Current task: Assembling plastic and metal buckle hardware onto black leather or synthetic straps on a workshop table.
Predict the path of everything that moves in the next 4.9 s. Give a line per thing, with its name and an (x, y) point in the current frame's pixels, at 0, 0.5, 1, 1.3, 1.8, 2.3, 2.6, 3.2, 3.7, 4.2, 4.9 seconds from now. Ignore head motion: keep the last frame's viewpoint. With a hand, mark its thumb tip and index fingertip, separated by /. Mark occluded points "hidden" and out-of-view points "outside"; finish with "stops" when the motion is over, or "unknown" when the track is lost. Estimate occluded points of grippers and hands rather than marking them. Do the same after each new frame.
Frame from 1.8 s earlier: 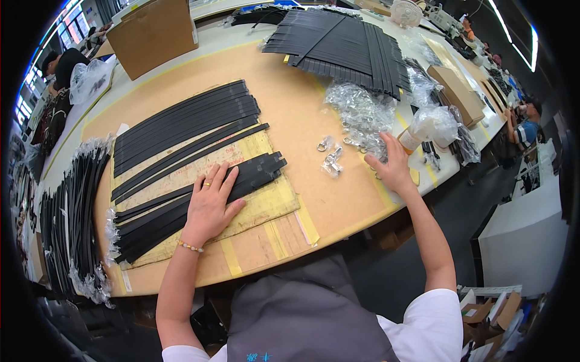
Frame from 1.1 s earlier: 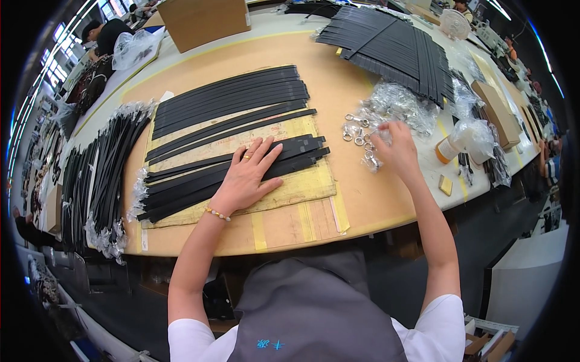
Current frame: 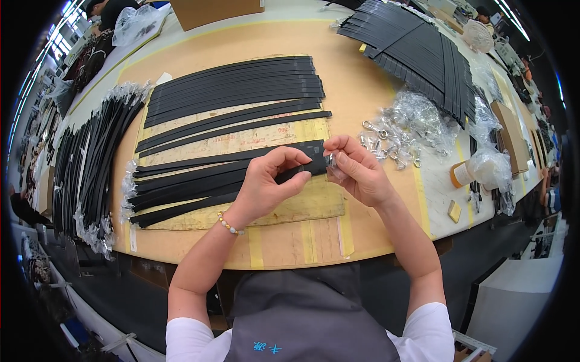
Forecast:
black strap: (227, 197) (231, 193) (226, 206) (222, 210) (230, 203) (217, 204) (205, 210) (207, 207) (210, 207) (220, 208) (228, 210)
metal swivel clasp: (333, 163) (332, 167) (318, 178) (317, 181) (341, 166) (331, 182) (328, 186) (331, 197) (329, 201) (325, 195) (325, 196)
left hand: (305, 175)/(305, 160) (297, 175)/(293, 162) (307, 179)/(303, 184) (304, 177)/(301, 184) (305, 181)/(304, 166) (315, 194)/(317, 179) (315, 196)/(310, 184) (318, 204)/(317, 196) (319, 207)/(312, 202) (310, 203)/(308, 189) (310, 205)/(307, 192)
right hand: (341, 153)/(329, 145) (339, 164)/(333, 157) (310, 187)/(311, 163) (314, 191)/(315, 175) (347, 169)/(346, 162) (338, 181)/(342, 175) (332, 187)/(334, 177) (334, 193)/(333, 185) (321, 203)/(321, 199) (317, 194)/(319, 196) (318, 197)/(320, 201)

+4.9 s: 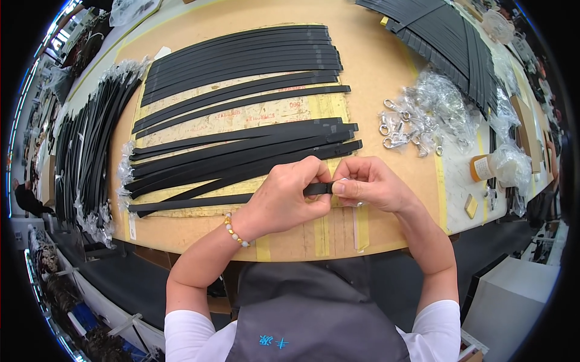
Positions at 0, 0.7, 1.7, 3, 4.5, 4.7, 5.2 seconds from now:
metal swivel clasp: (343, 184) (341, 184) (346, 188) (350, 196) stops
metal swivel clasp: hidden hidden hidden hidden (361, 166) (358, 167) (344, 175)
left hand: (325, 194)/(323, 180) (323, 193)/(322, 181) (313, 196)/(330, 175) (318, 156)/(318, 145) (325, 182)/(330, 168) (331, 180)/(331, 165) (336, 188)/(334, 173)
right hand: (336, 186)/(337, 190) (333, 188)/(337, 191) (329, 192)/(334, 195) (354, 181)/(357, 176) (371, 159)/(364, 154) (368, 159)/(361, 154) (360, 171)/(349, 160)

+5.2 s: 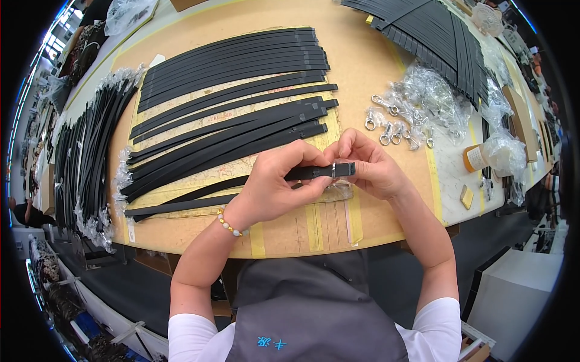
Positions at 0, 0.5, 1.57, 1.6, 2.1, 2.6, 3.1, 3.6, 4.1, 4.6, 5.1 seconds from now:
black strap: (234, 182) (231, 181) (231, 187) (231, 187) (230, 186) (233, 187) (237, 198) (268, 202) stops
metal swivel clasp: (334, 170) (334, 181) (336, 178) (336, 178) (336, 178) (337, 181) (351, 181) stops
black strap: hidden hidden hidden hidden hidden (231, 155) (231, 155) (222, 163) (223, 167) (227, 159) (228, 178)
metal swivel clasp: hidden hidden hidden hidden hidden (370, 120) (370, 120) (363, 127) (338, 139) (325, 165) (335, 174)
left hand: (325, 181)/(321, 166) (325, 189)/(324, 179) (318, 189)/(315, 174) (318, 189)/(316, 175) (316, 189)/(318, 175) (301, 191)/(318, 165) (317, 187)/(328, 174) (303, 139)/(295, 131) (305, 154)/(302, 139) (313, 175)/(312, 161) (318, 185)/(321, 175)
right hand: (347, 163)/(336, 154) (344, 178)/(333, 168) (327, 181)/(329, 185) (326, 181)/(329, 185) (324, 183)/(326, 187) (328, 183)/(327, 188) (346, 154)/(343, 151) (370, 126)/(372, 123) (343, 138)/(336, 136) (345, 157)/(336, 147) (325, 181)/(323, 179)

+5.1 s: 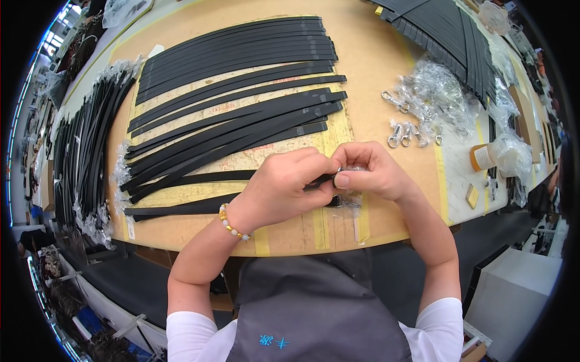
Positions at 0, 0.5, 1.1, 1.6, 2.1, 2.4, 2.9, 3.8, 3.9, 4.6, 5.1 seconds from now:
black strap: (231, 176) (233, 182) (231, 183) (232, 183) (225, 180) (215, 183) stops
metal swivel clasp: (344, 171) (343, 169) (343, 169) (347, 171) (350, 175) (348, 188) (355, 156) stops
black strap: hidden hidden hidden hidden (227, 152) (226, 154) (224, 159) (233, 175) stops
metal swivel clasp: hidden hidden hidden hidden (396, 138) (396, 138) (386, 138) (351, 149) (347, 152) (344, 163) (346, 173)
left hand: (326, 183)/(331, 173) (324, 181)/(318, 167) (324, 180)/(320, 167) (326, 184)/(323, 171) (318, 177)/(319, 165) (298, 126)/(292, 118) (299, 130)/(292, 121) (326, 160)/(327, 143) (329, 162)/(329, 145) (333, 170)/(331, 155) (333, 180)/(338, 168)
right hand: (335, 179)/(332, 176) (332, 171)/(333, 177) (331, 173)/(334, 177) (334, 172)/(335, 179) (329, 181)/(344, 190) (325, 189)/(345, 188) (397, 140)/(393, 132) (361, 156)/(364, 145) (358, 159)/(361, 148) (365, 161)/(356, 146) (354, 175)/(346, 162)

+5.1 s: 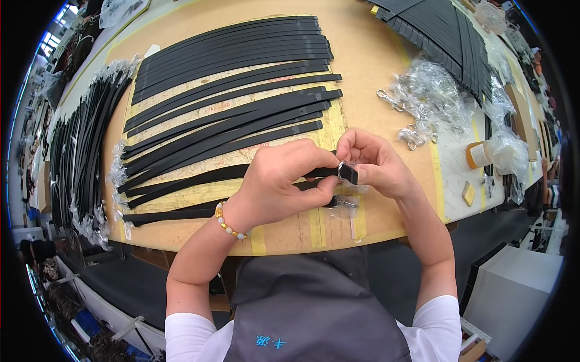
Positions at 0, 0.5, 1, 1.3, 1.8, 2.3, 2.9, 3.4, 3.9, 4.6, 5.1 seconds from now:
black strap: (231, 172) (233, 176) (232, 177) (232, 177) (232, 178) (233, 177) (268, 174) (216, 189) stops
metal swivel clasp: (342, 170) (346, 165) (347, 163) (347, 164) (347, 165) (349, 172) (347, 174) (358, 170) stops
black strap: (231, 147) (231, 147) (231, 147) (231, 147) (231, 147) (231, 147) (231, 147) (222, 157) (217, 168) stops
metal swivel clasp: hidden hidden hidden hidden hidden hidden (412, 137) (411, 135) (358, 116) (341, 137) (326, 158)
left hand: (329, 178)/(334, 165) (332, 179)/(329, 162) (325, 176)/(323, 163) (324, 176)/(322, 164) (324, 177)/(322, 165) (311, 182)/(331, 154) (288, 130)/(290, 122) (295, 140)/(288, 132) (307, 145)/(307, 127) (308, 154)/(309, 132) (313, 168)/(312, 154)
right hand: (350, 172)/(342, 160) (337, 169)/(336, 170) (336, 168)/(337, 172) (336, 169)/(337, 172) (333, 170)/(335, 174) (329, 174)/(332, 176) (327, 176)/(337, 174) (404, 135)/(409, 126) (363, 121)/(367, 105) (346, 145)/(366, 132) (352, 156)/(342, 144)

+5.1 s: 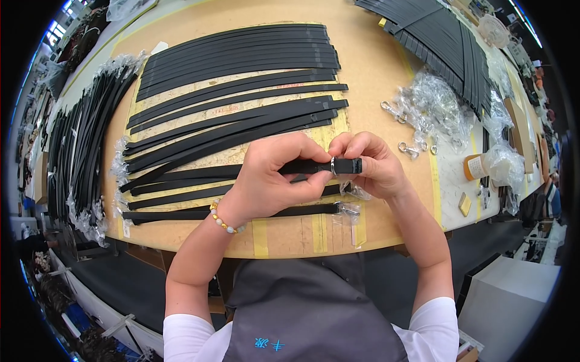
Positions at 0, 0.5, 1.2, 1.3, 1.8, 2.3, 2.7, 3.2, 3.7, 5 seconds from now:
black strap: (231, 171) (234, 172) (237, 175) (237, 175) (236, 175) (235, 180) (234, 179) (239, 180) (265, 176) hidden
metal swivel clasp: (333, 166) (341, 176) (340, 170) (340, 170) (340, 171) (342, 175) (349, 173) (361, 172) (356, 170) hidden
black strap: (227, 141) (227, 141) (227, 141) (227, 141) (227, 141) (227, 141) (227, 141) (227, 141) (230, 151) (240, 175)
metal swivel clasp: (410, 149) (410, 149) (410, 149) (410, 149) (410, 149) (410, 149) (410, 149) (414, 147) (385, 139) (347, 176)
left hand: (320, 175)/(320, 162) (326, 185)/(331, 175) (321, 182)/(322, 166) (321, 183)/(321, 166) (321, 182)/(322, 168) (314, 188)/(327, 165) (314, 188)/(328, 165) (328, 173)/(336, 163) (315, 127)/(308, 119) (329, 184)/(332, 169)
right hand: (358, 165)/(350, 153) (334, 183)/(328, 179) (333, 172)/(330, 177) (333, 172)/(330, 177) (330, 174)/(329, 178) (324, 177)/(321, 175) (335, 180)/(333, 182) (411, 149)/(414, 140) (389, 145)/(391, 135) (361, 177)/(349, 165)

